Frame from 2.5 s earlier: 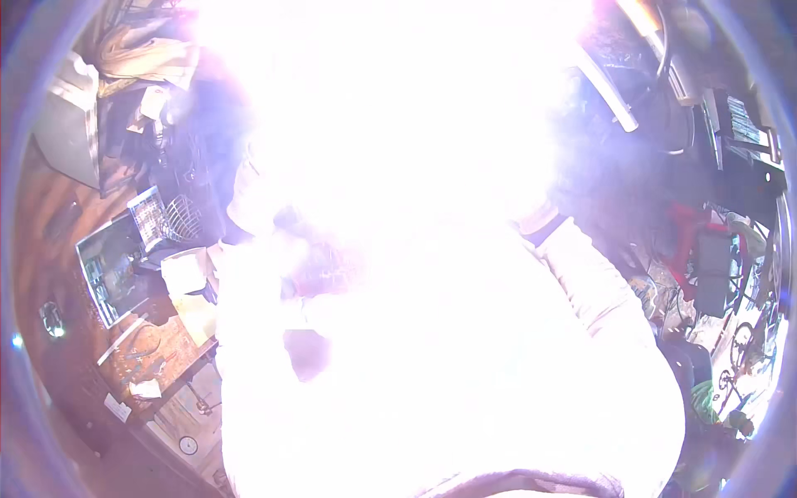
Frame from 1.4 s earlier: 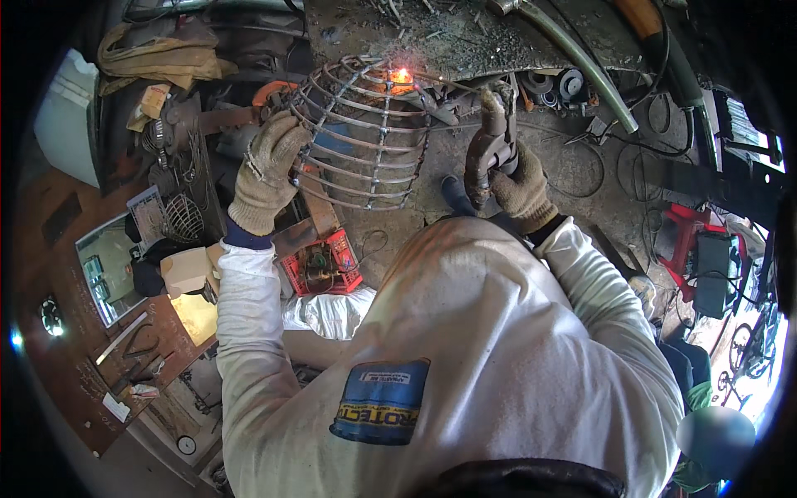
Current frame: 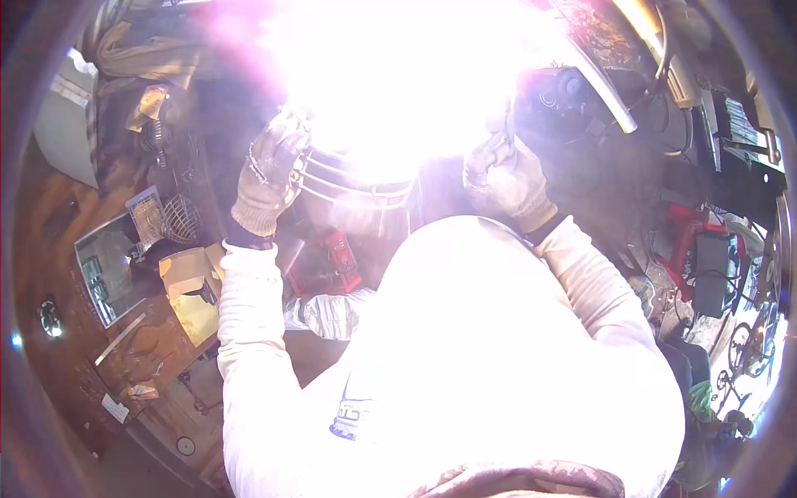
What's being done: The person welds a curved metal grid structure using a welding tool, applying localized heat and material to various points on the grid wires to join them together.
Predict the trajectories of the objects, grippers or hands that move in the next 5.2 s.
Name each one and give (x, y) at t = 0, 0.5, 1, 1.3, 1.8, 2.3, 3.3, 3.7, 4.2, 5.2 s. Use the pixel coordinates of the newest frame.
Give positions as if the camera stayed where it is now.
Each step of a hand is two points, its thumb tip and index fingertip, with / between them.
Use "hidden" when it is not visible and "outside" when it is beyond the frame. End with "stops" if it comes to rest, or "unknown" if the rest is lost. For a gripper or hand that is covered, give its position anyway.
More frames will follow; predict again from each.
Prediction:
curved metal wire cage: (361, 137) (362, 133) (359, 121) (361, 97) (347, 76) (321, 96) (329, 76) (306, 73) (319, 56) (349, 64)
welding electrode holder with rod: (492, 144) (520, 142) (549, 144) (581, 154) (597, 142) (609, 152) (606, 152) (609, 154) (598, 163) (597, 170)
left hand: (300, 150)/(306, 128) (295, 153)/(312, 127) (303, 139)/(305, 108) (300, 147)/(286, 114) (295, 148)/(264, 125) (271, 111)/(274, 77) (249, 72)/(252, 62) (237, 70)/(245, 60) (263, 101)/(262, 81) (302, 64)/(279, 58)
right hand: (483, 162)/(483, 150) (507, 164)/(508, 147) (534, 171)/(534, 150) (563, 170)/(567, 150) (578, 160)/(584, 141) (589, 167)/(596, 147) (586, 167)/(596, 144) (588, 171)/(599, 146) (578, 183)/(585, 158) (575, 193)/(582, 164)

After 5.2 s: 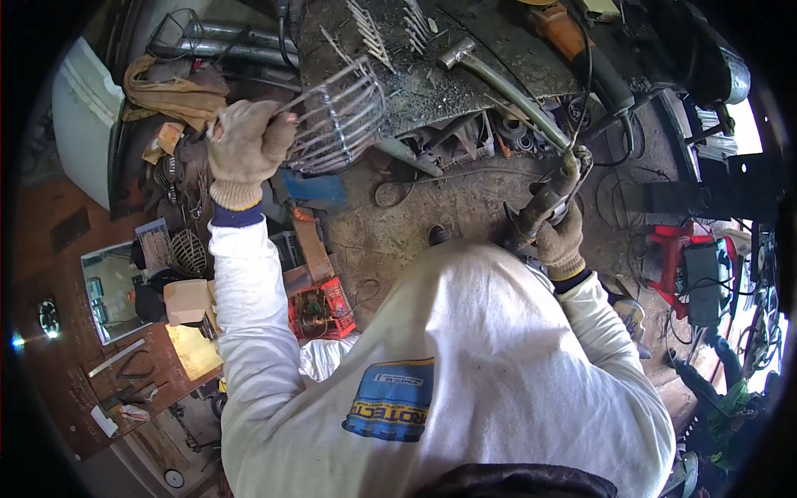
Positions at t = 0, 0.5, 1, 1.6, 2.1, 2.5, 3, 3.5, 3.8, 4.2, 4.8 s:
curved metal wire cage: (333, 117) (306, 111) (296, 121) (304, 133) (315, 141) (335, 160) (350, 162) (342, 151) (342, 152) (349, 151) (339, 156)
welding electrode holder with rod: (553, 193) (558, 193) (549, 193) (547, 195) (547, 197) (547, 199) (516, 210) (507, 200) (492, 179) (503, 181) (453, 188)
left hand: (298, 116)/(281, 110) (227, 142)/(206, 135) (217, 150)/(195, 147) (231, 151)/(205, 144) (224, 147)/(242, 140) (265, 160)/(279, 149) (290, 169)/(308, 160) (285, 158)/(305, 148) (285, 161)/(305, 152) (288, 159)/(312, 152) (277, 160)/(301, 158)

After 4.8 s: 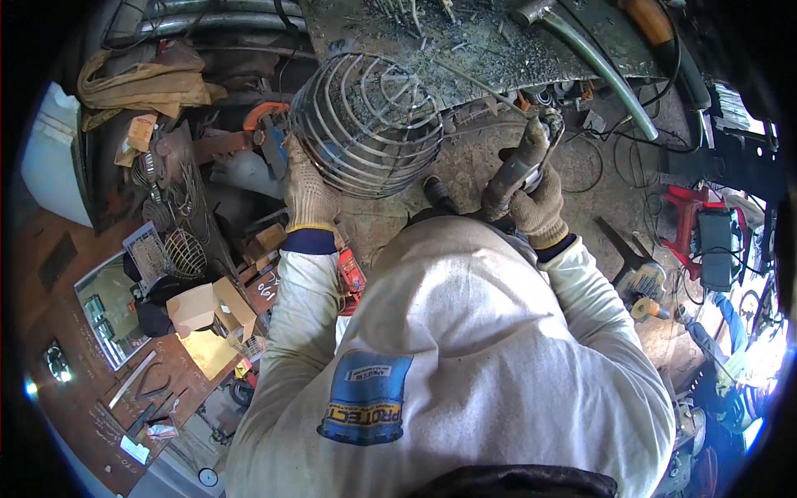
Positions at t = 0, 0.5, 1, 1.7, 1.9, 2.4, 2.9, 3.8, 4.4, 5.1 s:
curved metal wire cage: (365, 124) (363, 119) (312, 116) (365, 139) stops
welding electrode holder with rod: (521, 164) (533, 176) (569, 175) (518, 185) (502, 183) (477, 165) (468, 160) stops
left hand: (286, 139)/(314, 132) (324, 143)/(310, 129) (257, 158)/(245, 144) (289, 152)/(317, 142) (293, 150)/(320, 140) (290, 154)/(316, 144) (292, 156)/(315, 146) (310, 162)/(322, 150) (292, 154)/(312, 146) (290, 157)/(315, 150)
right hand: (507, 186)/(508, 158) (506, 195)/(513, 164) (531, 186)/(536, 160) (499, 203)/(507, 174) (484, 203)/(492, 171) (469, 192)/(474, 163) (458, 185)/(469, 161) stops

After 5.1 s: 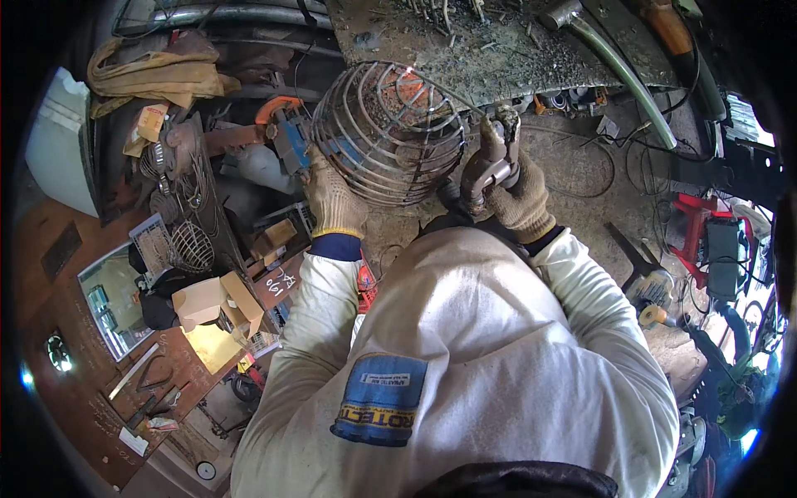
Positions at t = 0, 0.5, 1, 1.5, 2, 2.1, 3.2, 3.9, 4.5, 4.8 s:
curved metal wire cage: (387, 133) (387, 134) (385, 134) (390, 133) (387, 133) (387, 134) (391, 134) (376, 123) stops
welding electrode holder with rod: (491, 158) (498, 152) (502, 159) (494, 157) (491, 156) (488, 157) (489, 155) (529, 159) (507, 163) (503, 164)
left hand: (307, 151)/(332, 145) (307, 153)/(333, 143) (307, 152)/(331, 140) (307, 155)/(334, 142) (337, 157)/(347, 137) (356, 165)/(349, 146) (314, 155)/(345, 140) (306, 150)/(324, 132) (290, 137)/(305, 124) (295, 136)/(307, 128)
right hand: (484, 183)/(490, 158) (497, 176)/(495, 150) (494, 183)/(502, 159) (493, 181)/(496, 154) (488, 179)/(494, 154) (483, 178)/(487, 150) (488, 178)/(493, 150) (514, 185)/(520, 151) (498, 193)/(503, 162) (496, 190)/(499, 160)

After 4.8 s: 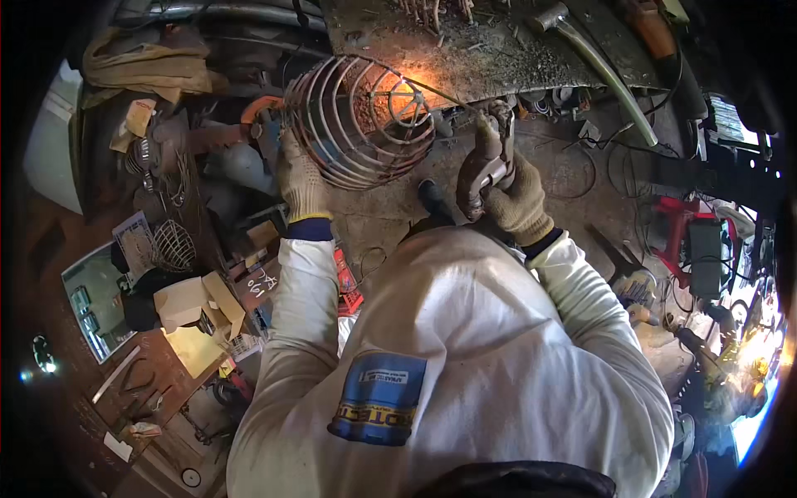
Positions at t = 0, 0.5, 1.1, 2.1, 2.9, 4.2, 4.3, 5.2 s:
welding electrode holder with rod: (487, 161) (485, 159) (499, 161) (486, 156) (472, 145) (472, 141) (472, 141) (478, 124)
left hand: (283, 131)/(294, 124) (283, 136)/(297, 124) (278, 130)/(290, 116) (278, 132)/(291, 128) (287, 135)/(304, 134) (294, 137)/(304, 128) (292, 137)/(304, 130) (311, 146)/(303, 131)
right hand: (479, 186)/(483, 157) (474, 184)/(482, 162) (490, 186)/(494, 154) (481, 180)/(487, 155) (471, 167)/(477, 149) (467, 169)/(476, 142) (467, 169)/(477, 143) (473, 160)/(475, 144)

